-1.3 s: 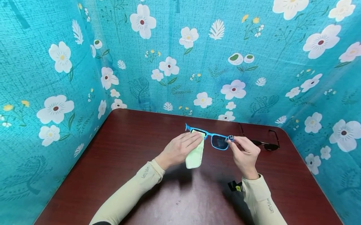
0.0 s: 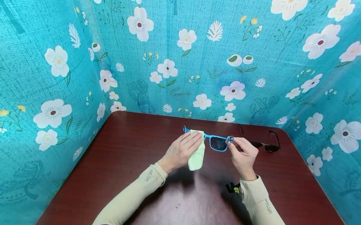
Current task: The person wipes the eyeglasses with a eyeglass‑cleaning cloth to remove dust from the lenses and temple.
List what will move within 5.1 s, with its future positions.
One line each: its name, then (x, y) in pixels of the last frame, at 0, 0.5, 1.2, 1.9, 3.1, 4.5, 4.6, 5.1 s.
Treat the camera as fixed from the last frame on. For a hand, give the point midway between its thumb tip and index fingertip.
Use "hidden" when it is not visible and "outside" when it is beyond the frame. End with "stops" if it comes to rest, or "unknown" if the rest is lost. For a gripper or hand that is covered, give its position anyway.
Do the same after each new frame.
blue-framed sunglasses: (208, 138) (208, 138) (214, 139) (212, 140) (203, 139) (203, 141) (203, 141) (200, 139)
light green cleaning cloth: (196, 152) (193, 152) (195, 156) (192, 158) (205, 156) (204, 159) (203, 159) (201, 156)
left hand: (203, 143) (199, 144) (202, 148) (198, 151) (211, 146) (212, 153) (211, 154) (209, 147)
right hand: (231, 140) (233, 140) (239, 140) (236, 140) (224, 140) stops

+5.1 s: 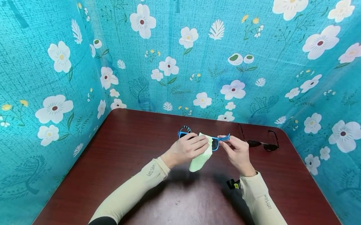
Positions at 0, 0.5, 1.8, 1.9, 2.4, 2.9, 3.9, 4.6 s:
light green cleaning cloth: (202, 154) (208, 156) (208, 163) (208, 163) (211, 161) stops
left hand: (210, 145) (214, 151) (214, 158) (214, 158) (218, 156) (216, 151) stops

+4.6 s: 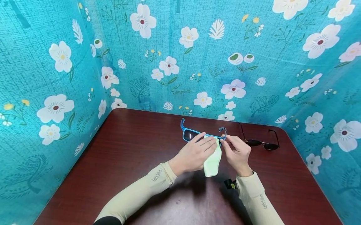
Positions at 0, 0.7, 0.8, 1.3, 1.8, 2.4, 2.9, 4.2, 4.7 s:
blue-framed sunglasses: (202, 136) (204, 138) (205, 137) (209, 138) (213, 139) (217, 138) (218, 133) (216, 134) (216, 135)
light green cleaning cloth: (213, 158) (205, 164) (203, 165) (190, 163) (168, 150) (152, 153) (148, 159) (147, 164) (147, 164)
left hand: (217, 152) (212, 157) (210, 160) (197, 157) (176, 147) (162, 146) (156, 151) (161, 141) (169, 143)
right hand: (226, 138) (226, 139) (227, 139) (231, 138) (231, 137) (233, 136) (227, 136) (205, 136) (202, 135)

